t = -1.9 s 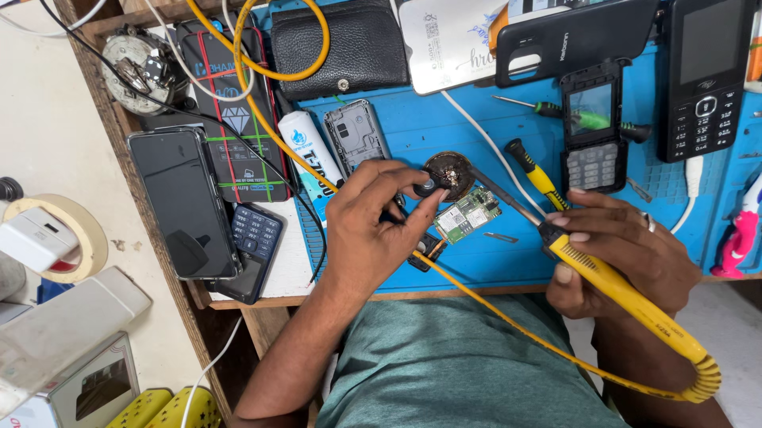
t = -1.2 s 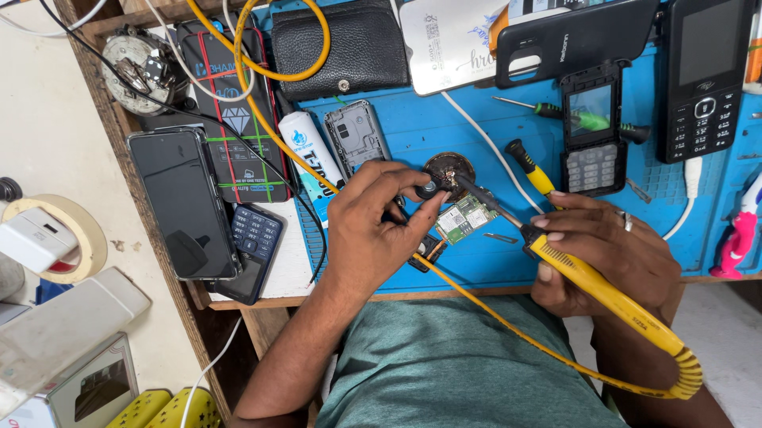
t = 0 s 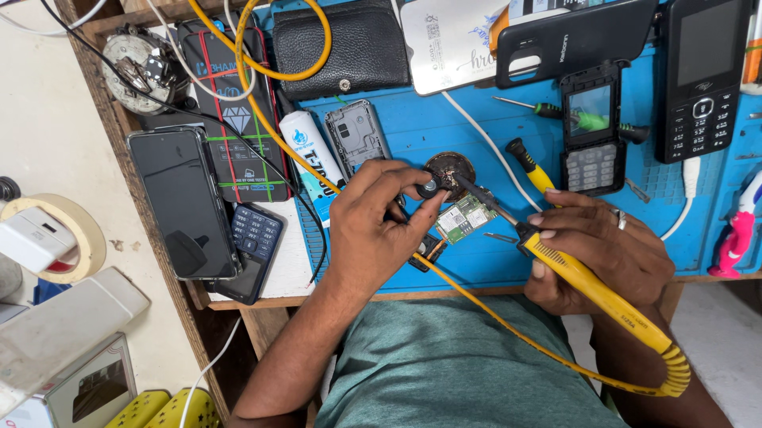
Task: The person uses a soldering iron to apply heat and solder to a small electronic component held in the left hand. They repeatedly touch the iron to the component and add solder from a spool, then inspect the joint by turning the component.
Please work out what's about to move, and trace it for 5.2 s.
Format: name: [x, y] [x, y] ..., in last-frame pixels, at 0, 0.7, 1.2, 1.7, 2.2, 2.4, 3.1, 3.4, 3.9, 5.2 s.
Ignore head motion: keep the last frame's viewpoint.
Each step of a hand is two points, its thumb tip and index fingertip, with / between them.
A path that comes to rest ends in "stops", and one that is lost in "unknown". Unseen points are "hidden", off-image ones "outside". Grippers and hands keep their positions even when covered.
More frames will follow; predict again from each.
yellow soldering iron: [573, 271] [582, 270] [572, 268] [572, 267] [583, 270] [626, 272] [589, 222] stops
small round speaker: [427, 188] [428, 187] [428, 188] [428, 188] [426, 188] [429, 195] [440, 234] [444, 239] [450, 243] [451, 231]
left hand: [441, 198]/[427, 179] [441, 198]/[428, 179] [442, 198]/[427, 179] [443, 199]/[428, 180] [441, 201]/[428, 180] [443, 205]/[429, 181] [456, 250]/[428, 229] [456, 256]/[429, 233] [463, 260]/[435, 238] [466, 250]/[437, 231]
right hand: [536, 241]/[548, 231] [544, 242]/[558, 237] [536, 239]/[549, 230] [538, 235]/[550, 229] [542, 245]/[563, 236] [590, 263]/[625, 235] [510, 225]/[571, 186] [500, 229]/[559, 183] [501, 229]/[561, 191] [499, 216]/[566, 188]

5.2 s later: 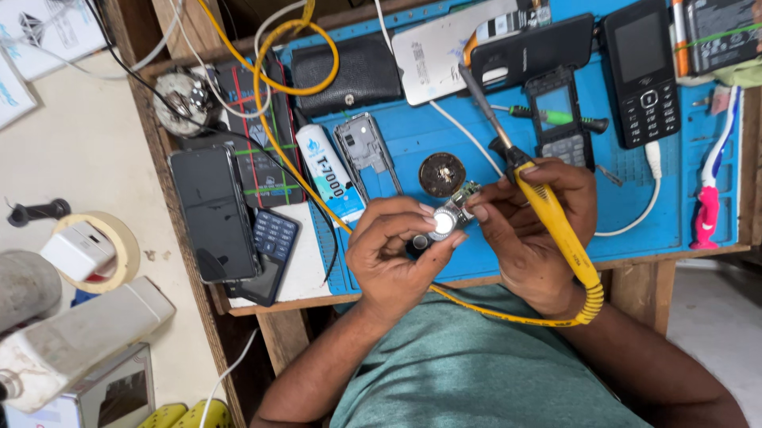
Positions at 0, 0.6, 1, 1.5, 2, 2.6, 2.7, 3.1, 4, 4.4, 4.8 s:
yellow soldering iron: [545, 203] [578, 246] [548, 266] [559, 283] [545, 284] [535, 287] [535, 287] [531, 287] [516, 288] stops
small round speaker: [443, 222] [425, 227] [419, 231] [416, 238] [410, 244] stops
left hand: [457, 239]/[431, 222] [437, 240]/[423, 230] [431, 242]/[417, 232] [427, 246]/[411, 237] [423, 250]/[405, 241] stops
right hand: [480, 208]/[527, 175] [563, 258]/[592, 220] [528, 261]/[546, 239] [540, 286]/[566, 255] [527, 287]/[542, 255] [515, 291]/[533, 260] [513, 289]/[531, 259] [511, 289]/[529, 261] [496, 277]/[513, 259] stops

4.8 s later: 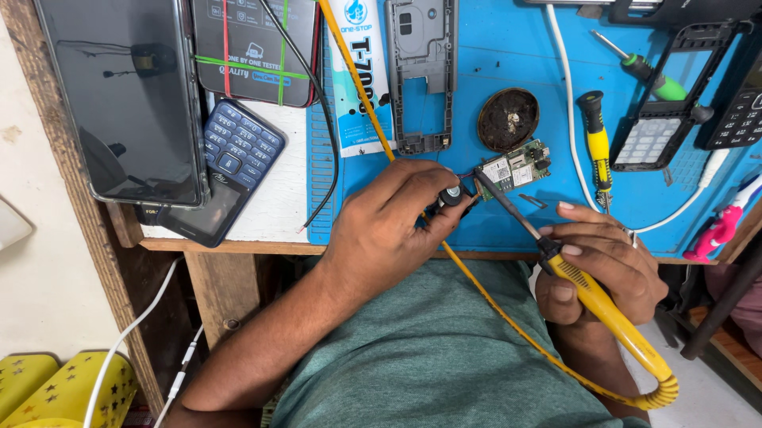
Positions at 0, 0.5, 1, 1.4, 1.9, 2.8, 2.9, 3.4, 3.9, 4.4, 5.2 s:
right hand: [569, 268]/[580, 246] [564, 273]/[576, 249] [570, 271]/[579, 253] [571, 271]/[582, 255] [567, 271]/[581, 254] [557, 272]/[576, 251] [560, 274]/[577, 251] [551, 271]/[572, 252] [555, 273]/[571, 254] [557, 275]/[574, 254] [567, 277]/[583, 254]

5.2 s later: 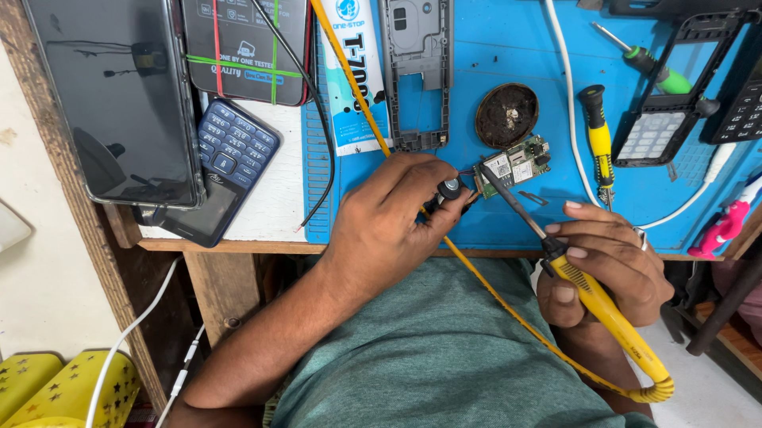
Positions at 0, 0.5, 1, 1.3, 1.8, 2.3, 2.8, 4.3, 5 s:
yellow soldering iron: [587, 284] [593, 284] [585, 285] [582, 282] [575, 284] [587, 285] [631, 288] [650, 227] [656, 218]
small round speaker: [450, 188] [449, 190] [448, 189] [448, 189] [448, 188] [449, 189] [465, 197] [501, 200] [507, 200]
green phone circuit board: [512, 165] [512, 165] [512, 165] [512, 165] [512, 165] [512, 165] [512, 165] [527, 153] [529, 151]
left hand: [464, 197]/[447, 173] [467, 199]/[448, 176] [466, 199]/[447, 177] [466, 199]/[447, 177] [463, 197]/[445, 177] [465, 200]/[446, 177] [472, 202]/[466, 183] [497, 187]/[505, 179] [500, 186]/[513, 179]
right hand: [569, 275]/[585, 251] [575, 284]/[592, 251] [564, 279]/[583, 252] [559, 272]/[579, 250] [551, 269]/[570, 251] [572, 277]/[587, 254] [607, 292]/[641, 258] [553, 217]/[653, 186] [566, 212]/[662, 166]

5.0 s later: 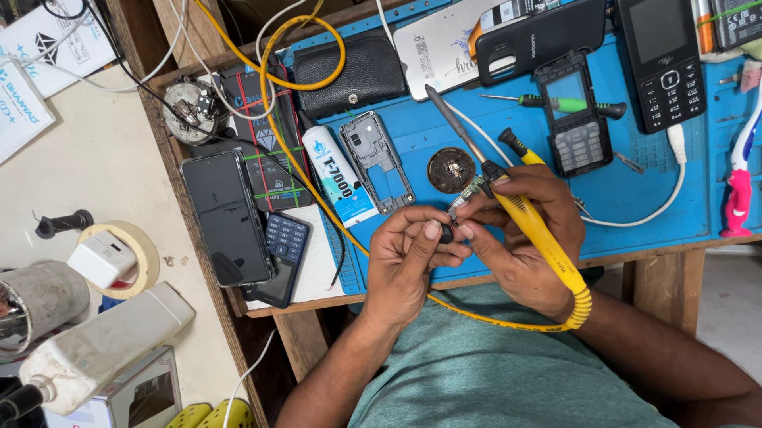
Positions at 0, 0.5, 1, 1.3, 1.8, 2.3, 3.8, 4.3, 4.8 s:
yellow soldering iron: [525, 216] [524, 217] [518, 214] [516, 214] [514, 214] [515, 214] [516, 212] [543, 221] [541, 220]
small round speaker: [444, 233] [436, 233] [427, 229] [426, 229] [427, 232] [432, 235] [420, 235] [409, 224] [409, 222]
left hand: [431, 225]/[447, 218] [453, 237]/[454, 222] [441, 228]/[449, 224] [439, 226]/[449, 223] [443, 225]/[450, 223] [454, 233]/[452, 221] [441, 234]/[438, 224] [419, 234]/[425, 210] [423, 225]/[423, 205]
right hand: [467, 229]/[498, 183] [469, 229]/[499, 190] [469, 218]/[493, 180] [469, 218]/[489, 183] [468, 218]/[486, 183] [466, 226]/[488, 186] [489, 216]/[487, 185] [516, 217]/[529, 199] [517, 217]/[528, 203]

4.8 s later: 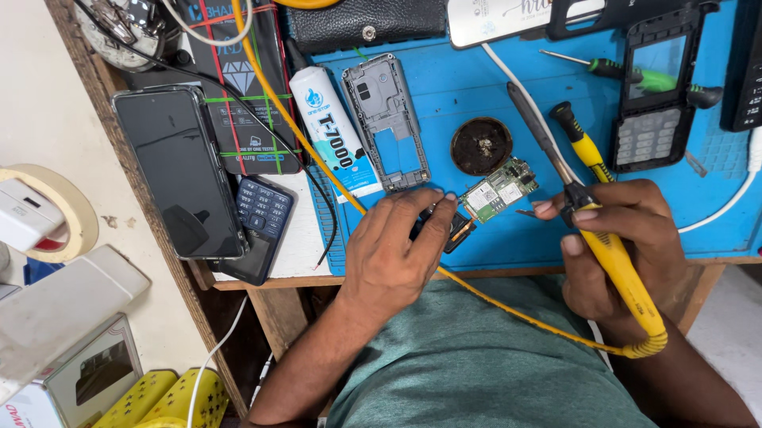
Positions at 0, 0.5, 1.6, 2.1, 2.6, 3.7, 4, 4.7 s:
yellow soldering iron: [605, 241] [624, 266] [598, 290] [582, 311] [578, 310] [569, 304] [566, 302] [563, 301]
left hand: [443, 220]/[449, 196] [442, 218]/[448, 197] [434, 232]/[429, 209] stops
right hand: [572, 231]/[590, 216] [588, 252]/[627, 222] [570, 282]/[600, 245] [564, 297]/[582, 272] [564, 302]/[579, 279] [546, 289]/[565, 266] [542, 285]/[563, 264] [542, 291]/[557, 266]

